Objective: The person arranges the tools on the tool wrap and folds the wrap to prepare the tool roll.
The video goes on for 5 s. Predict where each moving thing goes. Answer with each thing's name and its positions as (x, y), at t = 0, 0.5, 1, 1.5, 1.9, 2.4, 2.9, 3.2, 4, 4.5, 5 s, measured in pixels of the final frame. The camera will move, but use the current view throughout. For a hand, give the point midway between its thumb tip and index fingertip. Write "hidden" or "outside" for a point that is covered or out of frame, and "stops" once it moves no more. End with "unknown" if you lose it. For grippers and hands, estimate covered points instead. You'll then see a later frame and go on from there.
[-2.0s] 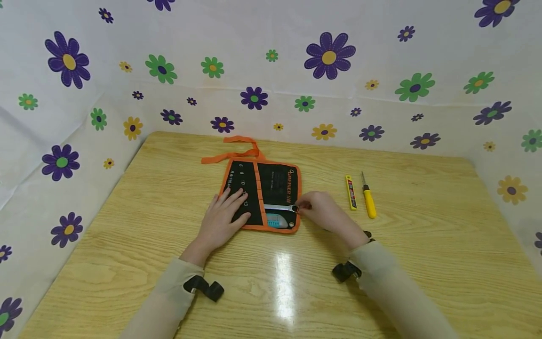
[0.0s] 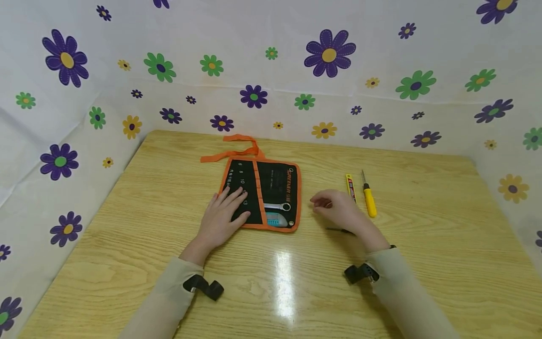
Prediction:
yellow-handled screwdriver: (368, 195) (368, 195) (368, 194) (367, 195) (365, 194) (365, 191) (340, 187) (323, 190) (289, 194) (280, 193) (273, 193)
right hand: (313, 204) (343, 196) (366, 195) (366, 199) (365, 200) (366, 196) (346, 192) (330, 192) (299, 194) (288, 193) (280, 194)

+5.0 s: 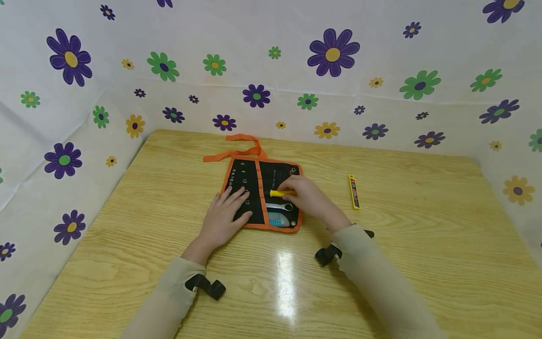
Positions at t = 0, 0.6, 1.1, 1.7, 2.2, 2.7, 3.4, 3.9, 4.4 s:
right hand: (282, 193) (292, 191) (293, 191) (292, 190) (289, 194) (285, 193) (280, 194) (275, 193) (268, 192)

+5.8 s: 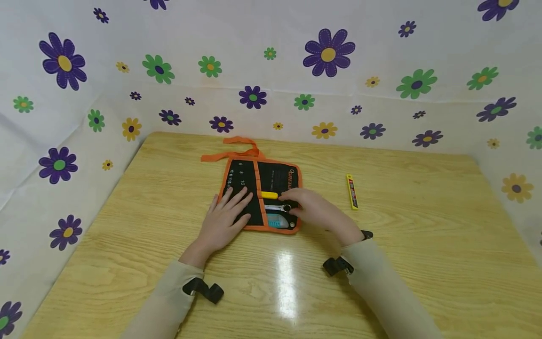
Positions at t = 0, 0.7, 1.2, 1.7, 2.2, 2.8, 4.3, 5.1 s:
yellow blade case: (351, 192) (351, 192) (352, 191) (351, 189) (348, 188) (341, 183) (276, 185) (273, 185)
right hand: (285, 205) (334, 196) (351, 193) (350, 198) (353, 197) (347, 191) (287, 187) (281, 185)

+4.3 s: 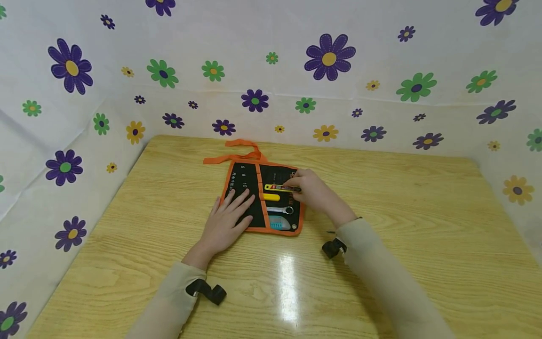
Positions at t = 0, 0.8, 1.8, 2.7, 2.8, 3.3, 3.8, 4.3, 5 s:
right hand: (289, 190) (283, 187) (277, 187) (288, 189) (287, 189) (279, 187) (276, 188) (301, 200) (336, 216)

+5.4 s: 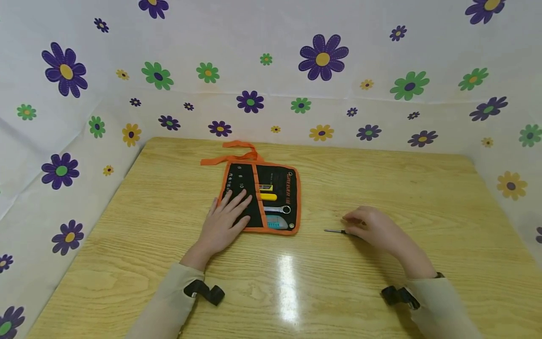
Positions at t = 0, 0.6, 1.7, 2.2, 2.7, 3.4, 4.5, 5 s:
black-handled screwdriver: (345, 232) (350, 233) (309, 206) (288, 186) (279, 183) (271, 183) stops
right hand: (343, 223) (348, 234) (309, 208) (288, 188) (280, 185) (273, 184) (268, 180) (275, 180)

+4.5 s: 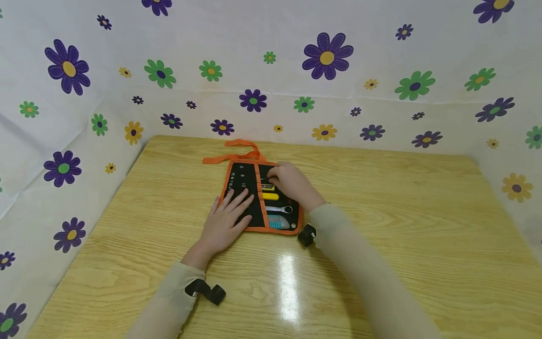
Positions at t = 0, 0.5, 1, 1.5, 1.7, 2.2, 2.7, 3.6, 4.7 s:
right hand: (270, 179) (277, 180) (286, 180) (283, 179) (281, 177) (271, 177) (266, 191) (268, 221) (272, 204)

